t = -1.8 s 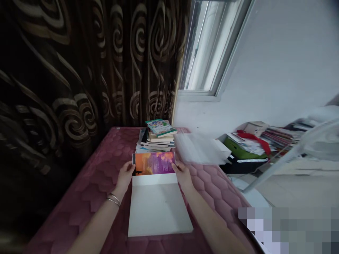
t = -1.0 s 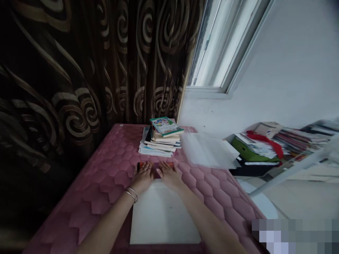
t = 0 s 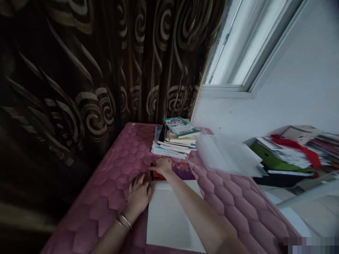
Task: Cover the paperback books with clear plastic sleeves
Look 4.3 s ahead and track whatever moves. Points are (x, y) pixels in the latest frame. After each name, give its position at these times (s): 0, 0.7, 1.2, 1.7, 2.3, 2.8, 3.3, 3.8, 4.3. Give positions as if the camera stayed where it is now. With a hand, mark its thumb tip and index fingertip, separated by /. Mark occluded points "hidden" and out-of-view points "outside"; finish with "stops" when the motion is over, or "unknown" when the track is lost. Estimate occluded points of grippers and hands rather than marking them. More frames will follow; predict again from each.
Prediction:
orange and purple paperback book: (172, 200) (176, 201) (175, 201) (174, 201) (176, 203) (174, 202) (176, 200) (177, 188) (173, 189)
clear plastic book sleeve: (173, 170) (171, 171) (171, 171) (171, 171) (175, 171) (173, 171) (174, 166) (153, 173) (151, 179)
left hand: (150, 185)/(151, 183) (156, 185)/(158, 175) (198, 191)/(192, 181) (198, 190)/(192, 181) (166, 168)/(168, 163) (161, 166)/(162, 161) (161, 160)/(160, 157) (151, 179)/(146, 176) (153, 181)/(155, 176)
right hand: (149, 167)/(156, 164) (184, 177)/(187, 178) (191, 175)/(195, 176) (188, 164)/(194, 164) (209, 192)/(206, 197) (206, 226)/(212, 231) (208, 224)/(209, 230) (205, 170)/(207, 175) (190, 166)/(187, 164)

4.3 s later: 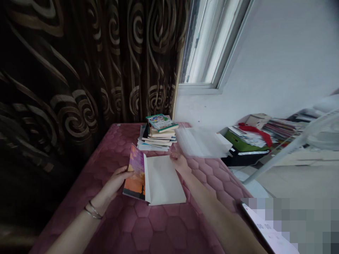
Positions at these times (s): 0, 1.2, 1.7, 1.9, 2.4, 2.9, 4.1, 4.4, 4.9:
orange and purple paperback book: (156, 178) (167, 177) (169, 179) (169, 181) (167, 181) (167, 180) (161, 176) (163, 183) (163, 183)
clear plastic book sleeve: (136, 173) (161, 173) (169, 178) (168, 180) (167, 179) (167, 179) (161, 174) (163, 182) (163, 181)
left hand: (136, 172)/(138, 169) (160, 163)/(158, 154) (177, 172)/(168, 160) (177, 176)/(169, 162) (151, 173)/(151, 166) (156, 166)/(154, 167) (144, 167)/(144, 167) (144, 179)/(144, 168) (145, 172)/(152, 170)

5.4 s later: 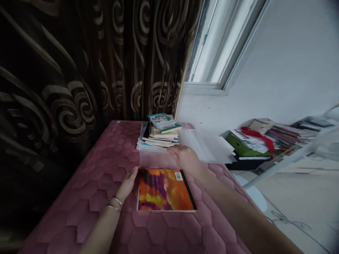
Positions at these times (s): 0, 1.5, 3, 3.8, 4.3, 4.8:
orange and purple paperback book: (165, 188) (163, 188) (165, 183) (165, 179) (167, 179) (162, 200)
clear plastic book sleeve: (160, 164) (161, 167) (165, 160) (164, 154) (165, 151) (158, 162)
left hand: (137, 167)/(140, 166) (143, 175)/(145, 167) (141, 169)/(143, 170) (140, 178)/(137, 174) (145, 183)/(142, 183) (138, 205)/(135, 206)
right hand: (170, 151)/(168, 152) (163, 212)/(158, 193) (166, 161)/(163, 156) (179, 159)/(179, 159) (181, 160)/(180, 162) unknown

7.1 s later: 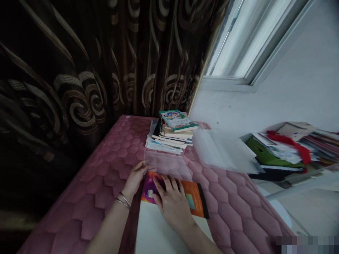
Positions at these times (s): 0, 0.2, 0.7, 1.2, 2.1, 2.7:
orange and purple paperback book: (173, 217) (172, 216) (172, 212) stops
left hand: (150, 166)/(150, 161) (154, 177)/(154, 163) (154, 177)/(152, 162) (154, 175)/(152, 162) (154, 177)/(152, 165) (151, 182)/(152, 166)
right hand: (154, 192)/(153, 178) (154, 190)/(154, 176) (182, 175)/(186, 166) (184, 174)/(189, 164) (184, 177)/(187, 167) (189, 177)/(186, 173)

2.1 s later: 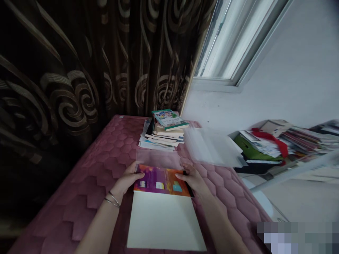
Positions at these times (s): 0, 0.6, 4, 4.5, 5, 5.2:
orange and purple paperback book: (164, 205) (164, 206) (163, 200) stops

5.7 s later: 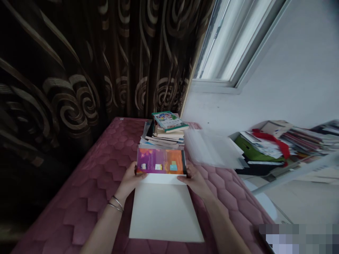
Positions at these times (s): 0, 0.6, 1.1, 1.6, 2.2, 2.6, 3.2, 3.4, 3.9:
orange and purple paperback book: (164, 193) (162, 190) (163, 191) (163, 190) (163, 191) (163, 191) (163, 201) (162, 204) (162, 204)
clear plastic book sleeve: (162, 158) (161, 157) (161, 158) (161, 158) (162, 158) (161, 163) (160, 168) stops
left hand: (147, 172)/(143, 166) (147, 172)/(142, 166) (146, 172)/(143, 166) (145, 171)/(142, 166) (145, 173)/(141, 162) (173, 241)/(173, 216) (166, 243)/(171, 228) (170, 250)/(170, 234) (161, 191)/(161, 177)

